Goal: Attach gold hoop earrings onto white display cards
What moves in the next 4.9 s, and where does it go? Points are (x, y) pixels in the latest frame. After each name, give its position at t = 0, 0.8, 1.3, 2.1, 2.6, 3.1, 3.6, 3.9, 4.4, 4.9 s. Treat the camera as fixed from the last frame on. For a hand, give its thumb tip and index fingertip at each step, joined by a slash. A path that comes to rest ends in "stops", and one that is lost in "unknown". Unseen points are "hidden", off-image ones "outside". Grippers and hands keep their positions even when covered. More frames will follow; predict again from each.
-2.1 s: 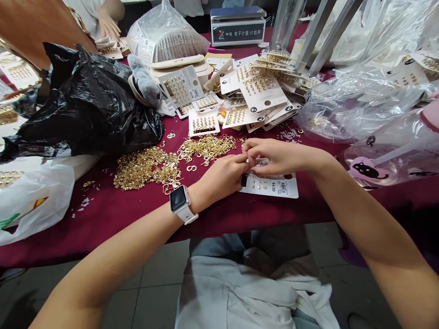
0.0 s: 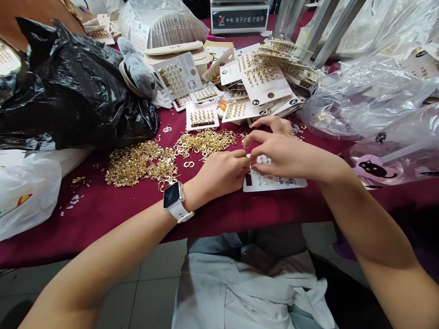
left hand: (240, 167)/(245, 171) (246, 168)/(243, 171) (247, 169)/(246, 170) (248, 169)/(244, 173) (251, 171)/(247, 169) (253, 176)/(251, 171) (252, 176)/(246, 174) (250, 174)/(244, 175) stops

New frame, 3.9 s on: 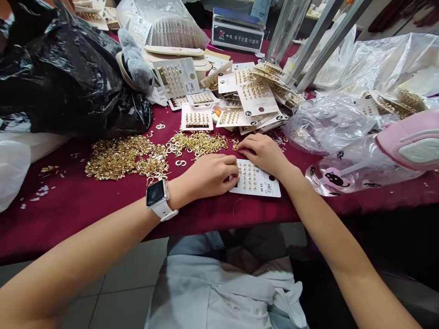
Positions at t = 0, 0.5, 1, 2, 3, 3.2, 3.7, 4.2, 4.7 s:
left hand: (239, 178)/(233, 178) (237, 176)/(232, 178) (236, 176)/(233, 178) (235, 176)/(234, 179) (233, 175)/(232, 177) (231, 174)/(233, 178) stops
right hand: (241, 150)/(237, 151) (253, 157)/(247, 162) (250, 170)/(243, 174) (242, 171)/(245, 173) (241, 173)/(240, 174) (240, 173)/(239, 175) (239, 173)/(240, 179) (238, 174)/(239, 181) (239, 175)/(236, 180)

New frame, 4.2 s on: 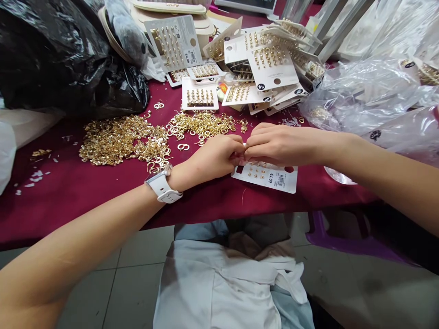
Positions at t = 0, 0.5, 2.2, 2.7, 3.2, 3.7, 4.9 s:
left hand: (234, 158)/(234, 166) (236, 158)/(235, 166) (248, 166)/(246, 167) unknown
right hand: (247, 158)/(248, 167) (250, 159)/(244, 165) (302, 165)/(281, 166) unknown

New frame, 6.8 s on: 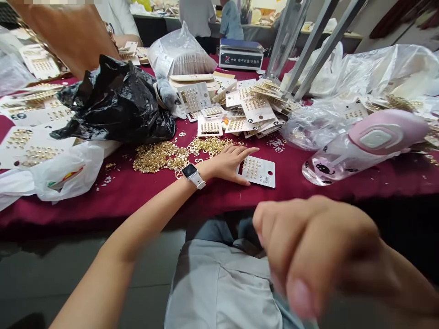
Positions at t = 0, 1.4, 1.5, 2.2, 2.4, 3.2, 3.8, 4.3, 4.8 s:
white earring display card: (257, 171) (191, 112) (189, 111) (196, 122) (200, 113) (215, 117) (203, 115) (210, 124) (212, 124)
left hand: (248, 185)/(258, 150) (167, 120)/(217, 111) (163, 119)/(216, 112) (187, 143)/(217, 120) (198, 137)/(219, 112) (219, 144)/(226, 116) (209, 140)/(221, 115) (211, 149)/(229, 122) (212, 148)/(227, 133)
right hand: (294, 250)/(273, 290) (203, 168)/(199, 164) (199, 174)/(194, 163) (197, 179)/(190, 177) (198, 177)/(193, 172) (200, 173)/(204, 171) (203, 170)/(205, 171) (206, 167)/(201, 168) (206, 167)/(203, 169)

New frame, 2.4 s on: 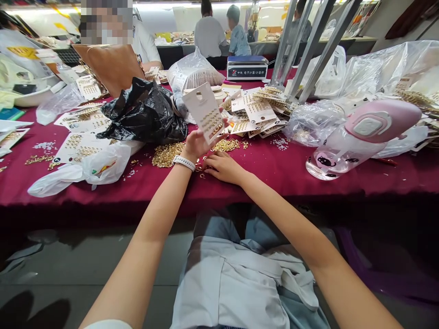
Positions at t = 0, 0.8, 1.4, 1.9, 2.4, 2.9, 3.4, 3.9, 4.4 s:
white earring display card: (204, 112) (218, 116) (207, 115) (213, 122) (216, 123) (207, 113) (214, 117) (216, 117) (218, 120)
left hand: (202, 131)/(221, 112) (221, 138)/(229, 116) (212, 135)/(224, 115) (213, 142)/(231, 121) (216, 143)/(230, 132) (208, 118)/(219, 114) (219, 132)/(228, 117) (224, 136)/(230, 117) (225, 138)/(231, 120)
right hand: (205, 171)/(201, 167) (206, 168)/(210, 167) (209, 165)/(211, 165) (211, 162)/(207, 163) (211, 162)/(208, 164) (215, 147)/(215, 147) (233, 132)/(235, 131) (231, 134)/(232, 135) (228, 137)/(230, 138)

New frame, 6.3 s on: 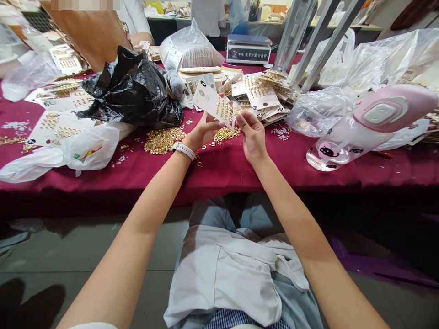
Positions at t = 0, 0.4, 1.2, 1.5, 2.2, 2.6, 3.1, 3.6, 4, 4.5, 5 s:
white earring display card: (215, 105) (216, 104) (212, 99) (213, 100) (241, 104) (294, 117) (311, 130) (295, 130) (272, 137) (274, 144) (273, 146)
left hand: (224, 125)/(228, 93) (226, 124)/(227, 92) (221, 119)/(222, 93) (222, 121)/(220, 97) (245, 130)/(238, 101) (288, 153)/(281, 127) (288, 154)/(295, 145) (281, 154)/(277, 155) (265, 152)/(258, 156) stops
right hand: (237, 116)/(235, 117) (234, 117)/(233, 119) (232, 119)/(233, 113) (227, 126)/(224, 111) (239, 132)/(235, 129) (283, 146)/(271, 143) (301, 152)/(286, 148) (287, 153)/(276, 145) (268, 152)/(262, 150) (283, 158)/(277, 155) (271, 152)/(266, 154)

